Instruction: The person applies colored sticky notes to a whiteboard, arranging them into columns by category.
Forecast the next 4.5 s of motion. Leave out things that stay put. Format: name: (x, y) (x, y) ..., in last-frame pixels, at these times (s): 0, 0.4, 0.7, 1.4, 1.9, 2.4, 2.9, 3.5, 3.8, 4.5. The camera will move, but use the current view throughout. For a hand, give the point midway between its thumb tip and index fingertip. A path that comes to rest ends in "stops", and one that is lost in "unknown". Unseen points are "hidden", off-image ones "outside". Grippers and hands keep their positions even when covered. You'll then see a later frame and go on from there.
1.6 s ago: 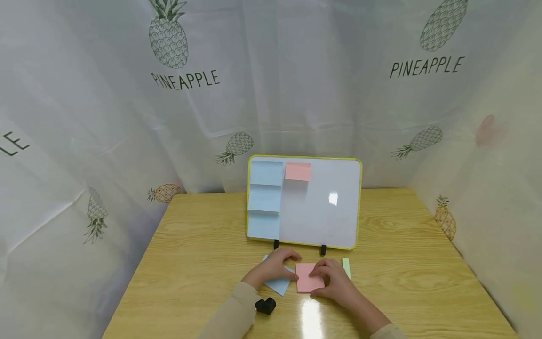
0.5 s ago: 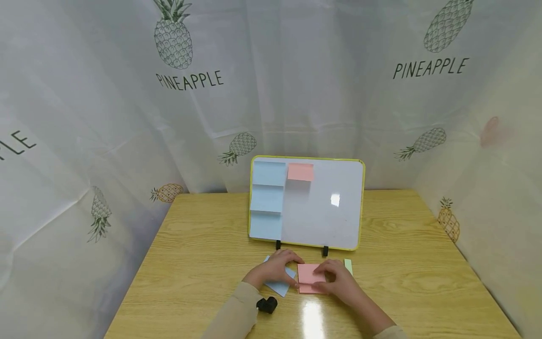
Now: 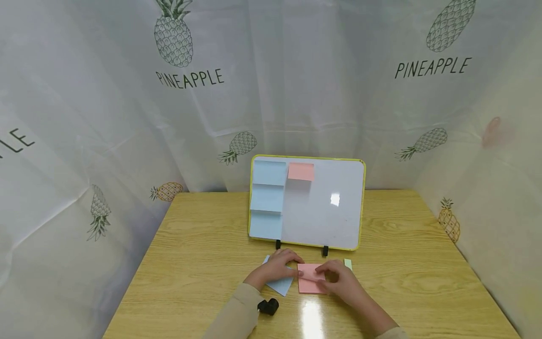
pink sticky note: (312, 272) (311, 272) (311, 272) (312, 269) (314, 267) (316, 265) (317, 263) stops
right hand: (318, 281) (320, 278) (322, 278) (323, 275) (325, 272) (327, 269) (330, 267) (331, 266) stops

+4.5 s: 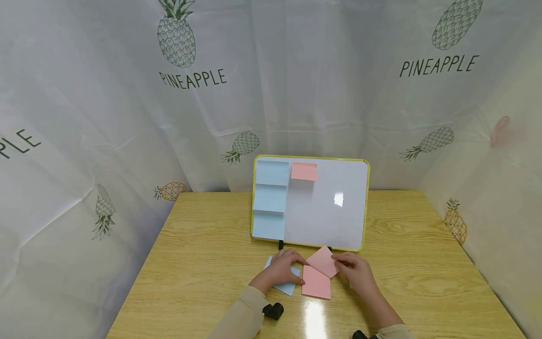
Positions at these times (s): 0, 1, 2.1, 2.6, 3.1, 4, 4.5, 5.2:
pink sticky note: (324, 262) (326, 257) (332, 245) (325, 242) (320, 242) (315, 227) (312, 217) (304, 205)
left hand: (309, 279) (309, 278) (309, 278) (315, 262) (313, 244) (308, 242) (304, 230) (297, 205)
right hand: (337, 265) (338, 259) (347, 250) (341, 248) (331, 247) (325, 244) (326, 230) (316, 215)

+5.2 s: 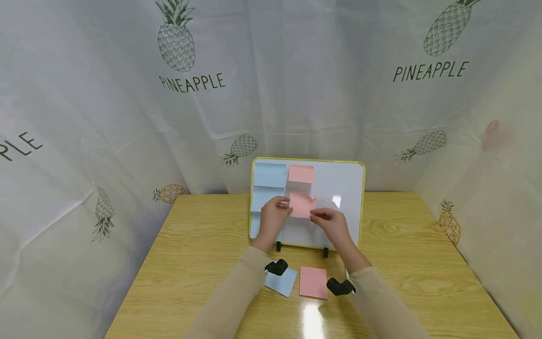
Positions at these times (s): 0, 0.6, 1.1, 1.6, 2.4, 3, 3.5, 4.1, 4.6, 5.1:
left hand: (294, 206) (293, 201) (292, 200) (291, 200) (292, 199) (292, 199) (295, 200) (297, 202) (302, 201) (308, 201)
right hand: (312, 216) (311, 213) (310, 212) (309, 213) (310, 213) (310, 213) (312, 218) (324, 233) (327, 251) (332, 264)

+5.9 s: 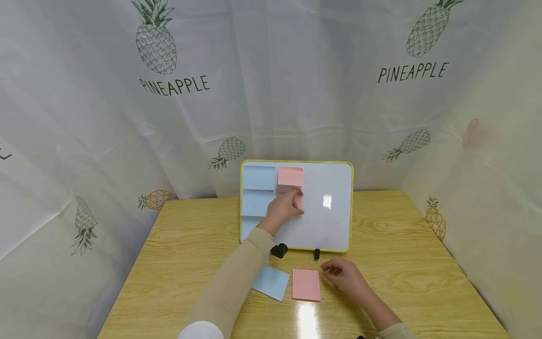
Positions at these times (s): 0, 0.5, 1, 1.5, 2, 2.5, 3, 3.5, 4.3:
left hand: (305, 206) (310, 222) (308, 244) (303, 269) (302, 287) (301, 294) stops
right hand: (325, 276) (325, 277) (322, 279) (314, 290) (310, 303) (309, 304) (309, 301) (309, 299) (311, 296)

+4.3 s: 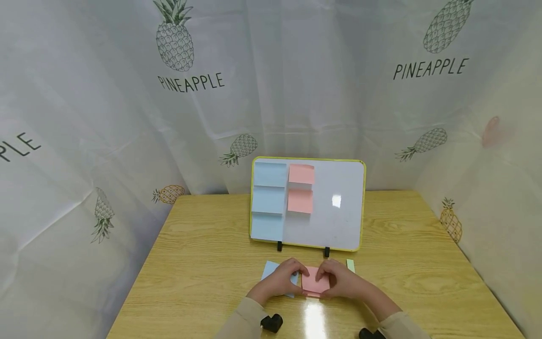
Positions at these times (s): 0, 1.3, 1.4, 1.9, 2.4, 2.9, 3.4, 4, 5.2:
pink sticky note: (316, 279) (315, 271) (316, 269) (316, 265) (317, 263) (317, 260) (316, 259) (318, 260) (323, 253)
left hand: (311, 290) (308, 287) (308, 287) (310, 280) stops
right hand: (321, 293) (327, 273) (328, 271) (328, 266) (328, 264) (330, 261) (331, 260) (331, 257) (338, 253)

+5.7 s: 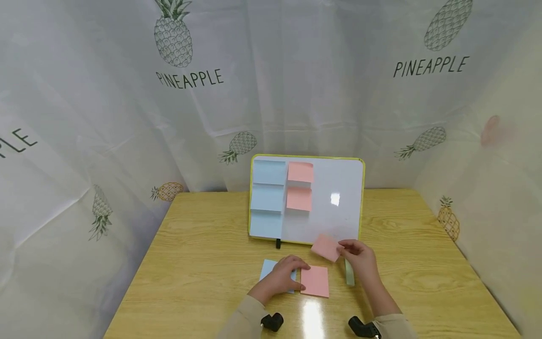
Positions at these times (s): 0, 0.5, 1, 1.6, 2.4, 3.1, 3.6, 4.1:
pink sticky note: (326, 248) (320, 245) (311, 244) (304, 241) (299, 229) stops
left hand: (311, 283) (312, 267) (304, 260) (300, 241) (292, 228) stops
right hand: (341, 249) (336, 249) (329, 251) (317, 251) (312, 239) stops

